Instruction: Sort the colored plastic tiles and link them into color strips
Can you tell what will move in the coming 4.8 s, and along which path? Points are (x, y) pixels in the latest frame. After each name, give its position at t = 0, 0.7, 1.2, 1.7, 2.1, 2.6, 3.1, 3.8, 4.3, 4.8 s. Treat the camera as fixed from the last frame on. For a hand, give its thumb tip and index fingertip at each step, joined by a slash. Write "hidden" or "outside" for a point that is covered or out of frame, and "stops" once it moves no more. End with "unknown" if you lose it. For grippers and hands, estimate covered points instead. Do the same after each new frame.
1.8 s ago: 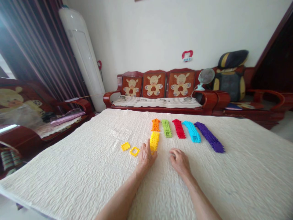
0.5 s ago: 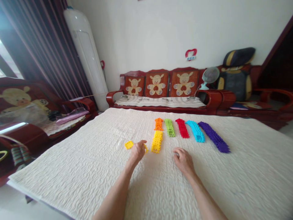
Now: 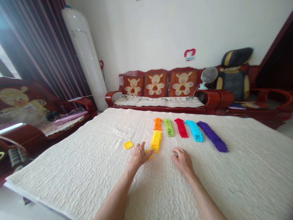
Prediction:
yellow open-frame tile: (149, 156) (148, 155) (155, 149) (154, 148) (154, 150) (154, 150) (154, 150) hidden hidden hidden
yellow solid square tile: (129, 145) (129, 145) (129, 145) (129, 145) (130, 144) (149, 156) (149, 154) (155, 154) stops
left hand: (151, 150)/(145, 143) (150, 156)/(145, 150) (157, 149)/(153, 138) (154, 147)/(149, 137) (132, 145)/(131, 145) (148, 149)/(148, 154) (154, 154)/(147, 151) (159, 155)/(154, 143) (156, 157)/(152, 144) (141, 142)/(141, 147)

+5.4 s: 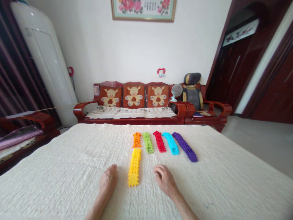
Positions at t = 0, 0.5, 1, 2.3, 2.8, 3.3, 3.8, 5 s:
yellow tile strip: (135, 164) (135, 164) (135, 164) (135, 164) (134, 171) (132, 170) (124, 171) (94, 163)
left hand: (115, 168)/(117, 169) (117, 169)/(119, 161) (118, 170)/(121, 161) (117, 168)/(121, 163) (143, 155)/(145, 153) (137, 157)/(139, 157) (109, 151)/(111, 149) (124, 153)/(125, 149)
right hand: (159, 174)/(155, 174) (159, 174)/(154, 173) (159, 174)/(154, 173) (157, 159)/(155, 159) stops

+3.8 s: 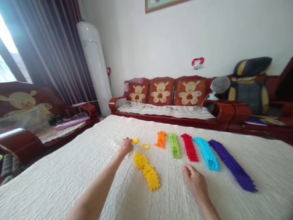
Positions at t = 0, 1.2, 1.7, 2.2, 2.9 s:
yellow tile strip: (146, 167) (121, 152) stops
green tile strip: (174, 145) (174, 145) (174, 145) (175, 142) (171, 138)
red tile strip: (190, 147) (190, 147) (190, 147) (190, 147) (178, 155)
light blue tile strip: (207, 153) (207, 153) (207, 153) (207, 153) (181, 174)
purple tile strip: (232, 165) (232, 165) (232, 165) (233, 165) (224, 174)
left hand: (134, 144)/(135, 143) (148, 150)/(148, 146) (146, 143)/(147, 140) (181, 157)/(179, 146) (161, 152)/(162, 146)
right hand: (185, 168)/(183, 167) (185, 168)/(184, 166) (196, 158)/(193, 155) (225, 147)/(226, 148) (165, 152)/(166, 143)

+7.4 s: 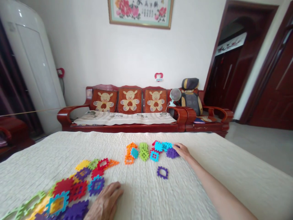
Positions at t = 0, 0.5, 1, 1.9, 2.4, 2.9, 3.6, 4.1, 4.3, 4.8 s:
orange tile strip: (130, 153) (130, 153) (130, 153) (130, 154) (127, 153) (118, 152) (122, 148) stops
green tile strip: (144, 152) (144, 152) (144, 152) (139, 146) (134, 149) (122, 159) hidden hidden hidden hidden
left hand: (113, 200)/(124, 191) (114, 200)/(124, 191) (113, 200)/(124, 192) (113, 202)/(124, 193) (102, 189)/(107, 186) (102, 180)/(104, 167) (103, 180)/(106, 169) (119, 180)/(124, 179) (154, 190)/(156, 180) (153, 187)/(150, 176)
right hand: (173, 145)/(172, 145) (168, 139)/(167, 140) (157, 144)/(155, 145) (141, 138)/(140, 140) (134, 144)/(133, 145) (117, 148)/(117, 150) (148, 163)/(148, 161) (186, 173)/(181, 168) (184, 174)/(179, 170) (175, 180)/(170, 174)

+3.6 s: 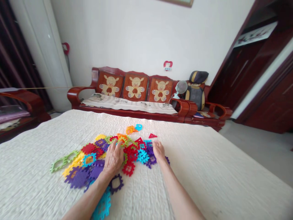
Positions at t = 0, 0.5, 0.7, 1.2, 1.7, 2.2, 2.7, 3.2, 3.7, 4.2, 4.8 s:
yellow tile strip: (75, 165) (75, 165) (75, 165) (75, 165) (75, 165) (70, 163) (54, 170) stops
light blue tile strip: (102, 205) (102, 205) (102, 205) (102, 205) (102, 205) (102, 205) (102, 205) (102, 205) (102, 205) (89, 215) outside
purple tile strip: (85, 175) (85, 175) (85, 175) (85, 175) (80, 177) (84, 187) (76, 183) (71, 185) (71, 195) (59, 201) (45, 202)
left hand: (121, 149)/(122, 142) (134, 149)/(137, 149) (158, 159)/(160, 154) (156, 158)/(154, 151) (127, 149)/(125, 145) (112, 147)/(109, 144) (136, 161)/(137, 154) (119, 160)/(119, 158) (105, 154)/(104, 152) unknown
right hand: (153, 142)/(153, 141) (182, 152)/(179, 149) (181, 152)/(177, 150) (173, 155)/(170, 152) (172, 156)/(169, 153) (172, 155)/(169, 153) (170, 157)/(168, 154) (164, 166)/(162, 161) (164, 166)/(162, 161) (164, 165)/(162, 160) (164, 160)/(163, 158)

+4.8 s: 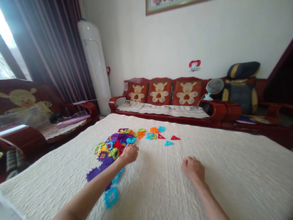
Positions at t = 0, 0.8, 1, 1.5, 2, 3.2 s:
orange tile strip: (154, 130) (154, 130) (154, 130) (148, 131) (142, 133) (133, 132)
left hand: (137, 152)/(138, 152) (168, 142)/(169, 139) (153, 139)/(154, 138) (163, 130)/(163, 127) (158, 134)/(155, 131) (137, 147)/(141, 142)
right hand: (186, 161)/(185, 160) (193, 156)/(190, 156) (193, 156)/(190, 156) (193, 157)/(190, 156) (193, 157)/(190, 156) (188, 167)/(186, 163)

